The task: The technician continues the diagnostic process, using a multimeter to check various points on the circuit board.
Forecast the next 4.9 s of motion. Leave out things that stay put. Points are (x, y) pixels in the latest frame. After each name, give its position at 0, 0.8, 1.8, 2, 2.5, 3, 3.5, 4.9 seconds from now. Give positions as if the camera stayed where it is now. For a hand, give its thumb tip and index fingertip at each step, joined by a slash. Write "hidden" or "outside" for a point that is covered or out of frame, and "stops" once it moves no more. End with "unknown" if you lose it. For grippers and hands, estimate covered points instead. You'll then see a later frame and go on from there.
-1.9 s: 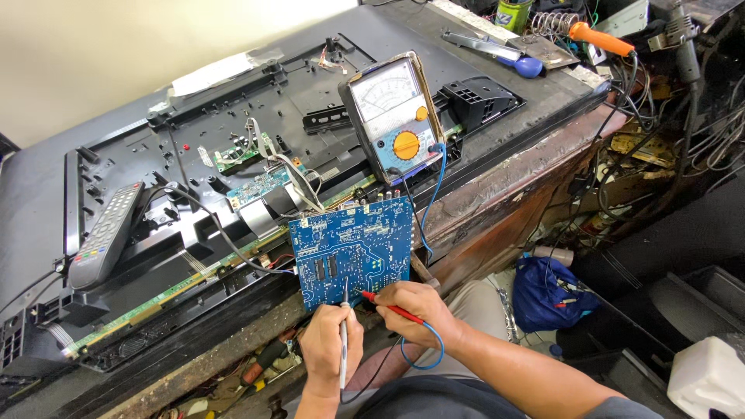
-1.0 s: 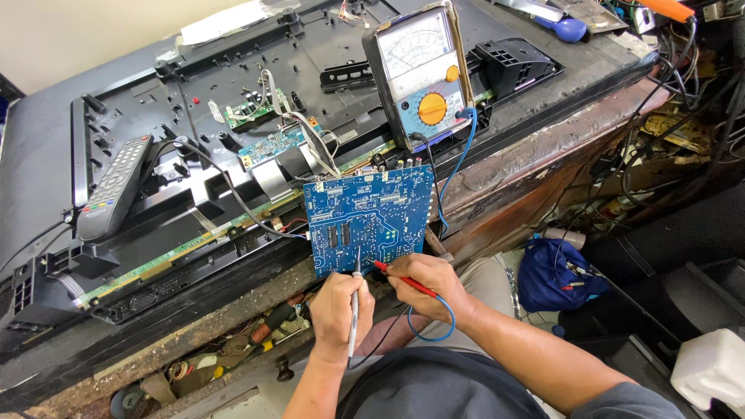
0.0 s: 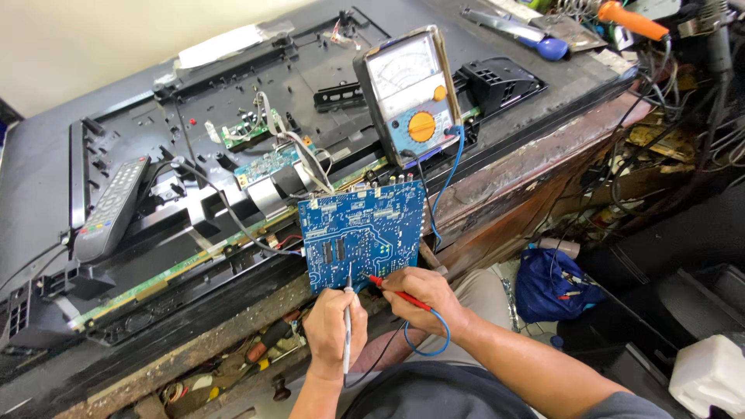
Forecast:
black TV remote control: (111, 208) (111, 208) (111, 208) (111, 208) (111, 208) (111, 208) (111, 208) (83, 200)
white multimeter probe: (347, 329) (347, 328) (346, 328) (346, 329) (347, 328) (362, 333) (424, 327) (420, 329)
red multimeter probe with blue lead: (403, 294) (403, 294) (402, 293) (402, 294) (402, 293) (404, 311) (413, 307) (405, 311)
left hand: (354, 300)/(353, 301) (356, 299)/(352, 300) (354, 299)/(351, 300) (354, 299)/(351, 300) (354, 299)/(351, 301) (374, 311)/(362, 296) (262, 246)/(276, 235) (103, 128)/(89, 159)
right hand: (385, 293)/(386, 290) (386, 293)/(385, 289) (385, 295)/(384, 288) (385, 294)/(384, 289) (385, 295)/(383, 289) (396, 323)/(383, 303) (404, 334)/(396, 305) (395, 336)/(385, 312)

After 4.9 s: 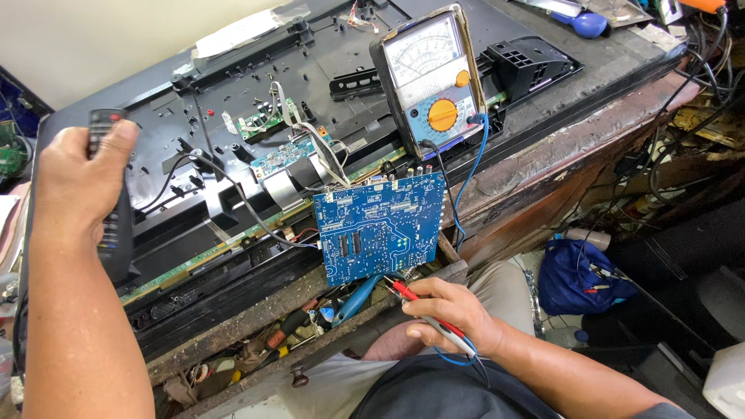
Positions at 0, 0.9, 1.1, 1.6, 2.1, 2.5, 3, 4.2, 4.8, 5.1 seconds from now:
black TV remote control: (112, 192) (151, 206) (152, 249) (192, 243) (152, 219) (127, 171) (126, 178) (122, 201) stops
white multimeter probe: (440, 326) (440, 328) (437, 330) (438, 329) (438, 329) (436, 332) (440, 329) (382, 318) (359, 296) (361, 293)
red multimeter probe with blue lead: (425, 307) (424, 308) (421, 310) (424, 309) (424, 309) (420, 312) (423, 309) (487, 145) (464, 110) (493, 124)
left hand: (127, 122)/(116, 153) (217, 182)/(192, 188) (250, 212)/(235, 213) (284, 221)/(266, 212) (219, 181)/(193, 183) (183, 153)/(136, 146) (183, 145)/(145, 151) (389, 323)/(391, 308) (371, 284)/(361, 285) (373, 278)/(364, 281)
right hand: (415, 333)/(405, 307) (415, 333)/(405, 310) (412, 334)/(402, 313) (414, 335)/(404, 313) (415, 333)/(404, 310) (412, 338)/(400, 315) (413, 336)/(404, 312) (457, 154)/(476, 169) (438, 113)/(440, 117) (466, 137)/(464, 117)

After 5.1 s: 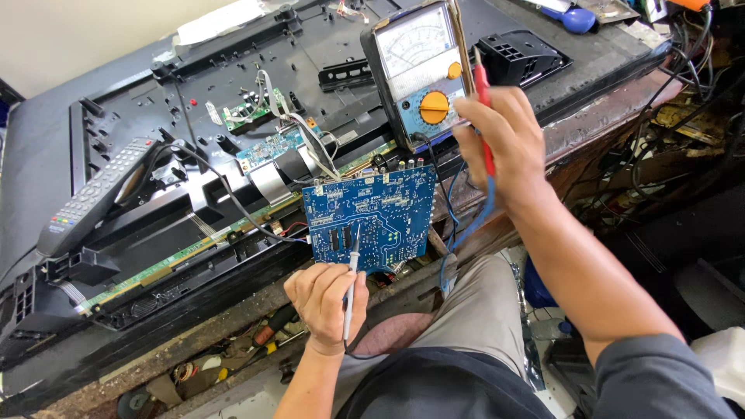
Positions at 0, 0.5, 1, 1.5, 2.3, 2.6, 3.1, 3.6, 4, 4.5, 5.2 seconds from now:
red multimeter probe with blue lead: (484, 116) (441, 265) (416, 256) (411, 251) stops
right hand: (457, 129)/(455, 109) (424, 267)/(427, 252) (405, 263)/(402, 245) (400, 261)/(397, 239) stops

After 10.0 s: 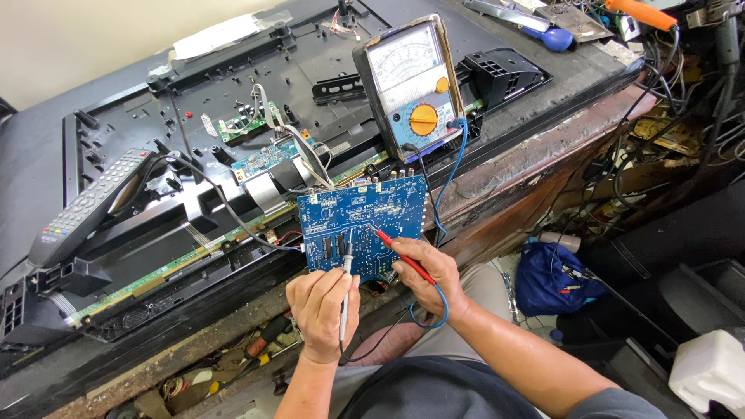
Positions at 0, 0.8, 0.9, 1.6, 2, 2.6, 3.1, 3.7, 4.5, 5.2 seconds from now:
white multimeter probe: (345, 297) (343, 322) (343, 322) (341, 326) (340, 324) (340, 325) (339, 325) (340, 327) (494, 258) (478, 242)
red multimeter probe with blue lead: (405, 256) (405, 256) (405, 256) (405, 257) (404, 257) (407, 260) (406, 259) (406, 260) (477, 233) (475, 248)
left hand: (357, 278)/(351, 279) (353, 304)/(351, 301) (353, 304)/(350, 300) (350, 306)/(348, 303) (351, 306)/(346, 300) (350, 304)/(347, 299) (351, 304)/(346, 299) (352, 307)/(346, 302) (304, 311)/(306, 306) (304, 304)/(304, 296)
right hand: (395, 267)/(393, 246) (396, 267)/(393, 246) (395, 267)/(393, 245) (395, 266)/(393, 246) (395, 267)/(393, 246) (397, 268)/(395, 247) (396, 268)/(394, 246) (397, 272)/(392, 249) (469, 257)/(450, 228) (449, 242)/(432, 235)

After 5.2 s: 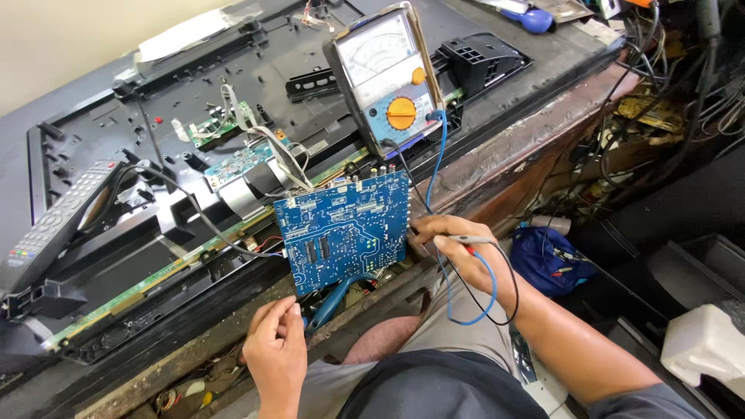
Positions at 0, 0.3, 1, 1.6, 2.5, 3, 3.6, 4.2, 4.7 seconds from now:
white multimeter probe: (466, 239) (456, 233) (471, 249) (504, 240) (524, 200) (475, 248) (481, 211) (493, 247) (433, 311)
red multimeter probe with blue lead: (463, 244) (458, 240) (464, 251) (493, 244) (516, 212) (469, 255) (476, 218) (484, 252) (429, 314)
blue circuit board: (343, 230) (345, 232) (342, 239) (338, 246) (338, 224) (343, 251) (365, 226) stops
left hand: (294, 310)/(294, 302) (298, 310)/(296, 300) (293, 320)/(293, 309) (252, 338)/(247, 326) (229, 320)/(225, 307) (270, 333)/(269, 318) (321, 312)/(320, 298) (274, 305)/(282, 300) (104, 193)/(64, 177)
right hand: (437, 240)/(419, 234) (432, 232)/(415, 219) (437, 242)/(417, 227) (455, 233)/(429, 203) (464, 198)/(441, 169) (439, 247)/(422, 232) (448, 207)/(435, 191) (452, 234)/(433, 227) (399, 311)/(379, 311)

